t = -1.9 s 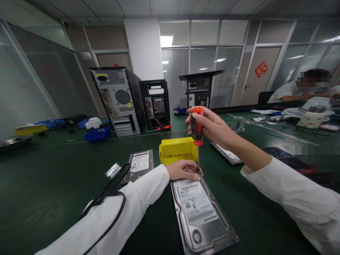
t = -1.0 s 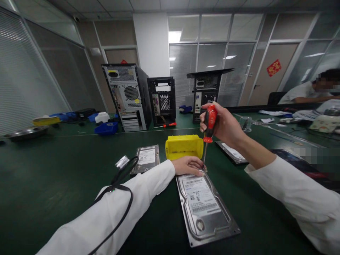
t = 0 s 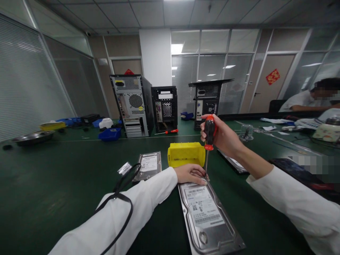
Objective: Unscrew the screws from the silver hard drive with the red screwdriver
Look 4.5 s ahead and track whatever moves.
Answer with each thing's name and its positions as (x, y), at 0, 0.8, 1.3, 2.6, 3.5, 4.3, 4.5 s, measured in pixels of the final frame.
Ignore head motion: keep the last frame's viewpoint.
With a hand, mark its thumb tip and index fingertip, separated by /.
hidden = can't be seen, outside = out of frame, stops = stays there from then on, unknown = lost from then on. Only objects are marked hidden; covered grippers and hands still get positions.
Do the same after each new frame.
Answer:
red and black screwdriver: (209, 135) (215, 137) (215, 137) (211, 137) (213, 136) (214, 137) (217, 138)
left hand: (208, 188)/(207, 179) (208, 188)/(210, 176) (205, 173)/(208, 172) (206, 180)/(210, 180) (207, 173)/(211, 180) (203, 169)/(207, 175) (206, 171)/(209, 178)
right hand: (213, 116)/(202, 120) (211, 119)/(204, 121) (211, 120)/(202, 120) (211, 120)/(203, 119) (217, 114)/(206, 120) (214, 117)/(209, 124) (215, 118)/(210, 124)

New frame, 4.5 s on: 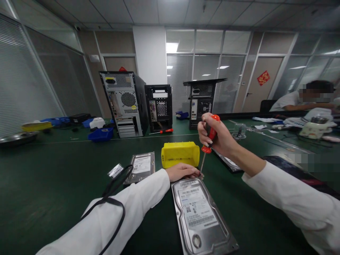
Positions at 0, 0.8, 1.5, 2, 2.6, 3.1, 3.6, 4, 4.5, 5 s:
red and black screwdriver: (210, 137) (200, 136) (203, 135) (206, 134) (206, 136) (208, 136) (208, 135) stops
left hand: (200, 171)/(203, 177) (205, 180)/(204, 172) (207, 180)/(202, 174) (202, 176)/(202, 171) (171, 178)/(174, 175) (164, 186)/(163, 182) (161, 185)/(160, 180) (165, 179)/(162, 178) (168, 179)/(170, 173) (171, 182)/(174, 181)
right hand: (208, 115)/(204, 122) (202, 114)/(195, 120) (208, 111)/(201, 118) (211, 113)/(202, 119) (205, 118)/(202, 122) (212, 117)/(207, 122) (209, 118)/(208, 123) (209, 118)/(208, 123) (207, 119)/(206, 123) (204, 119)/(204, 123)

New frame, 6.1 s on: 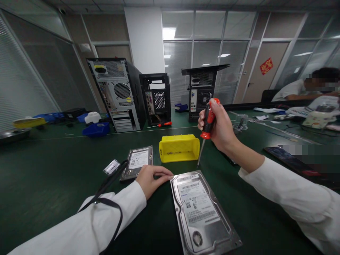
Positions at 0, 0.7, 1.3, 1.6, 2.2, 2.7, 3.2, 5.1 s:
red and black screwdriver: (208, 123) (173, 123) (170, 123) (170, 124) (170, 124) (166, 121) (165, 116) (169, 120)
right hand: (213, 100)/(211, 108) (173, 105)/(171, 111) (171, 104)/(169, 114) (171, 106)/(168, 115) (171, 108)/(167, 114) (168, 109)/(160, 108) (166, 109)/(157, 110) (159, 110)/(159, 111)

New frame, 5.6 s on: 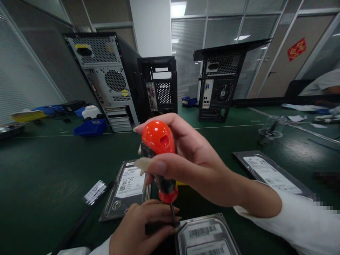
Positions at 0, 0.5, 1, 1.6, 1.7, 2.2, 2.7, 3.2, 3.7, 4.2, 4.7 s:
red and black screwdriver: (163, 166) (166, 170) (166, 171) (168, 169) (165, 168) (174, 173) (175, 172) (179, 169) (165, 177) (161, 175) (165, 174)
left hand: (175, 228)/(182, 214) (175, 227)/(182, 217) (175, 231)/(180, 209) (175, 232)/(179, 210) (175, 231)/(179, 209) (172, 225)/(177, 206) (173, 225)/(180, 207) (173, 225)/(180, 203) stops
right hand: (149, 164)/(142, 130) (164, 126)/(126, 132) (164, 142)/(136, 135) (166, 133)/(133, 127) (165, 132)/(130, 127) unknown

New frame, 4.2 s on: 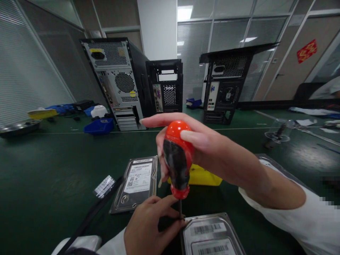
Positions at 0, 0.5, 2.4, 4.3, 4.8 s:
red and black screwdriver: (179, 165) (182, 164) (250, 221) (289, 213) (290, 213)
silver hard drive: (211, 241) (211, 241) (208, 234) (219, 249) (219, 249)
left hand: (181, 221)/(185, 197) (178, 224)/(186, 199) outside/(184, 194) unknown
right hand: (175, 135)/(147, 127) (177, 136)/(159, 138) (241, 216)/(225, 212) (238, 221)/(224, 221) (239, 217)/(228, 222)

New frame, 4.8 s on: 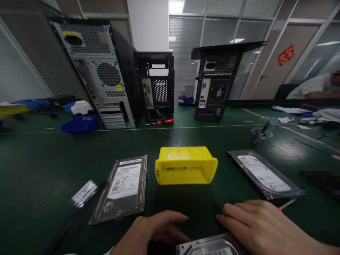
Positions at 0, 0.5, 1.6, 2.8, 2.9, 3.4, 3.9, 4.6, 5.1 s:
red and black screwdriver: (278, 209) (197, 184) hidden (218, 179) (219, 179) (259, 235) outside hidden hidden
right hand: (231, 217)/(219, 222) (194, 183)/(192, 186) (185, 178)/(187, 170) (178, 179)/(179, 169) (178, 178)/(179, 169) (213, 216)/(205, 227) outside unknown

